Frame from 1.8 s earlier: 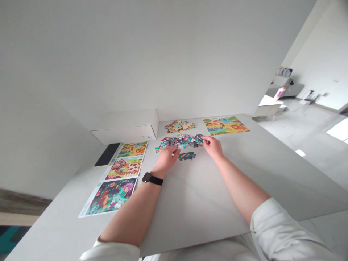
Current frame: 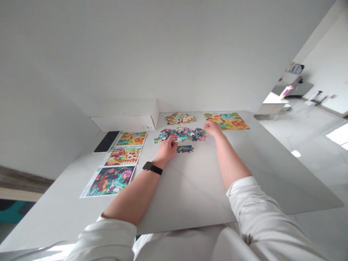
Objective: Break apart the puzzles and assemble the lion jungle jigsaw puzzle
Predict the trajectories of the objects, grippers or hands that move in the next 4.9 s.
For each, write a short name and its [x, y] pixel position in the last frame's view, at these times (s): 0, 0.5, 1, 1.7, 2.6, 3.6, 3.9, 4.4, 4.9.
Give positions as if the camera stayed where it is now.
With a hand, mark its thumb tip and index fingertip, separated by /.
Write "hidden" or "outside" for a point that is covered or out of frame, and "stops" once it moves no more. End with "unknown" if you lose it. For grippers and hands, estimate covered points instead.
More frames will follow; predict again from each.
left hand: [176, 143]/[178, 138] [175, 142]/[176, 137] [175, 142]/[176, 136] [176, 142]/[177, 137] [176, 142]/[177, 138] [169, 137]/[171, 132] [160, 134]/[160, 129] [166, 138]/[165, 132] [168, 139]/[167, 133]
right hand: [204, 128]/[204, 126] [206, 133]/[206, 127] [199, 131]/[201, 126] [203, 139]/[206, 139] [199, 137]/[201, 137] [202, 132]/[201, 132] [193, 131]/[192, 131] [180, 134]/[181, 129] [180, 133]/[180, 131]

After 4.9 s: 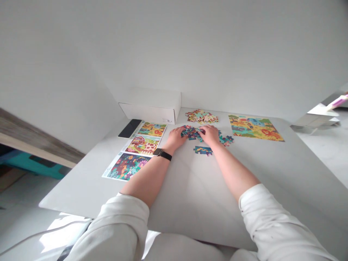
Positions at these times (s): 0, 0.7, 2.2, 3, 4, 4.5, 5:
white and teal joined puzzle pieces: [200, 130] [197, 130] [198, 132] [207, 166] [208, 177] [210, 186] [210, 186]
left hand: [186, 136]/[186, 129] [195, 132]/[193, 132] unknown
right hand: [199, 132]/[199, 130] [200, 133]/[198, 129] [201, 136]/[201, 132] [208, 167]/[210, 167] [212, 164]/[211, 164] [213, 162]/[211, 160] [208, 161]/[207, 152]

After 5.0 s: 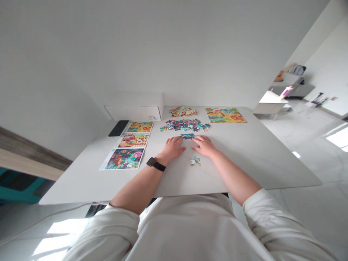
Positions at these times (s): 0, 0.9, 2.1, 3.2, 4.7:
blue and purple joined puzzle pieces: hidden hidden [169, 124] [191, 138] [188, 141]
left hand: [184, 148]/[184, 140] [175, 134]/[171, 127] [169, 123]/[168, 124] [188, 137]/[185, 142] [188, 138]/[185, 143]
right hand: [192, 146]/[191, 139] [196, 143]/[195, 135] [199, 134]/[196, 133] [195, 135]/[196, 141] [191, 142]/[194, 146]

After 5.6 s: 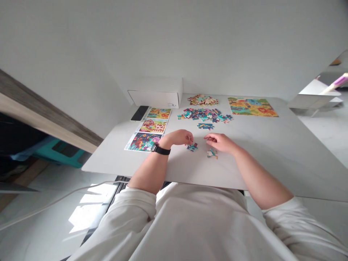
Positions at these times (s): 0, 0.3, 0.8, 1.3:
white and teal joined puzzle pieces: [212, 154] [212, 154] [212, 150] [217, 148]
blue and purple joined puzzle pieces: [192, 146] [185, 149] [187, 149] [192, 147]
left hand: [191, 143]/[192, 143] [182, 146]/[183, 146] [186, 152]/[188, 147] [190, 154]/[194, 148]
right hand: [206, 143]/[204, 141] [209, 151]/[206, 146] [210, 158]/[208, 150] [217, 157]/[215, 150]

